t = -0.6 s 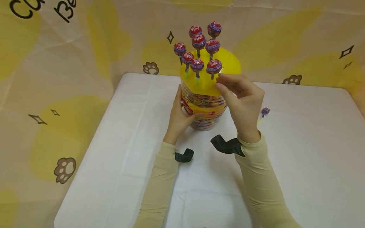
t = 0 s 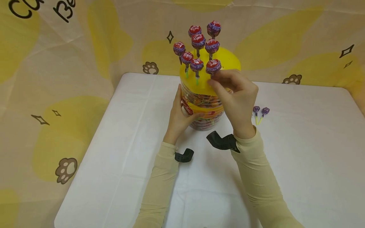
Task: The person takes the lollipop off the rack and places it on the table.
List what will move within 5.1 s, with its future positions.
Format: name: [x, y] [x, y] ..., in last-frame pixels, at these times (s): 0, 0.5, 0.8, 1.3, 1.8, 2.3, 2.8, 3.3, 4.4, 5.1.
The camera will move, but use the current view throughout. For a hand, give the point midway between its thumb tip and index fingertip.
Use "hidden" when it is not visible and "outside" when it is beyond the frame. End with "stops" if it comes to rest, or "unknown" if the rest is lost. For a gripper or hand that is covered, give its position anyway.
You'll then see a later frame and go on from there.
purple lollipop with yellow stick: [213, 68] [217, 64] [230, 64] [257, 73] [273, 85] [280, 91] [278, 103] [275, 112] [270, 112] [271, 113]
right hand: [210, 77] [213, 72] [225, 71] [249, 81] [266, 91] [273, 95] [272, 107] [271, 116] [265, 117] [270, 115]

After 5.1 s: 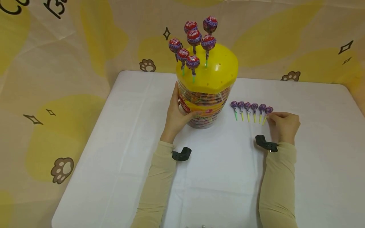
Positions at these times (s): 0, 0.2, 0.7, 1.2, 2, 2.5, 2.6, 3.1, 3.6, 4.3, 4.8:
purple lollipop with green stick: [208, 45] [208, 45] [208, 45] [208, 45] [208, 45] [209, 45] [210, 44] [212, 42] [213, 42] [290, 72] [300, 91]
right hand: [268, 113] [269, 109] [267, 94] [240, 78] [207, 56] [206, 54] [206, 54] [207, 52] [208, 52] [278, 80] [291, 96]

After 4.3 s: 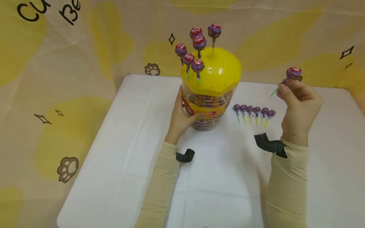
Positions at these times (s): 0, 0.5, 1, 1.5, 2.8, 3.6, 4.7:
purple lollipop with green stick: [291, 76] [302, 94] [291, 105] [281, 116] [278, 117] hidden [277, 117]
right hand: [279, 83] [293, 99] [285, 111] [277, 120] [278, 119] [264, 85] [215, 43]

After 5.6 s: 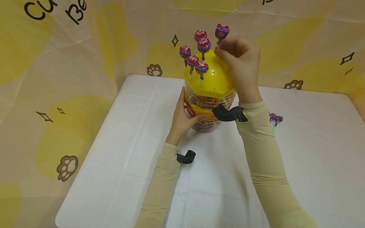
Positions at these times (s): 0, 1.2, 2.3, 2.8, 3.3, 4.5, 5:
purple lollipop with yellow stick: [221, 34] [252, 56] [245, 119] [245, 128] stops
right hand: [216, 47] [237, 69] [243, 127] [244, 135] [245, 137] [250, 121] [241, 104]

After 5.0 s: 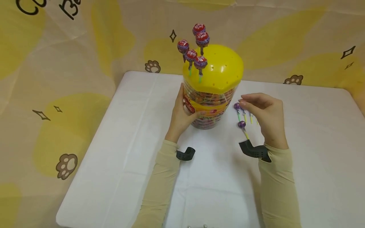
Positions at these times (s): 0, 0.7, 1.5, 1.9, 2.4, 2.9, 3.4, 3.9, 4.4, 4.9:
purple lollipop with green stick: [200, 65] [200, 65] [200, 65] [203, 61] [220, 62] [244, 84] [255, 105] [252, 121] [251, 124] [249, 124]
right hand: [240, 100] [209, 84] [199, 71] [202, 67] [215, 70] [239, 90] [253, 111] [253, 125] [252, 128] [251, 128]

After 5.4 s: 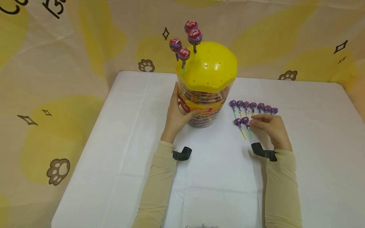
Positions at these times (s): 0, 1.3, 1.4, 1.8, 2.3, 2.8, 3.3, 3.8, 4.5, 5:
purple lollipop with yellow stick: [194, 39] [194, 39] [194, 39] [194, 39] [194, 38] [196, 38] [200, 39] [227, 34] [267, 78] [264, 101]
right hand: [250, 120] [221, 62] [215, 58] [200, 49] [192, 45] [194, 44] [196, 43] [219, 39] [259, 83] [260, 106]

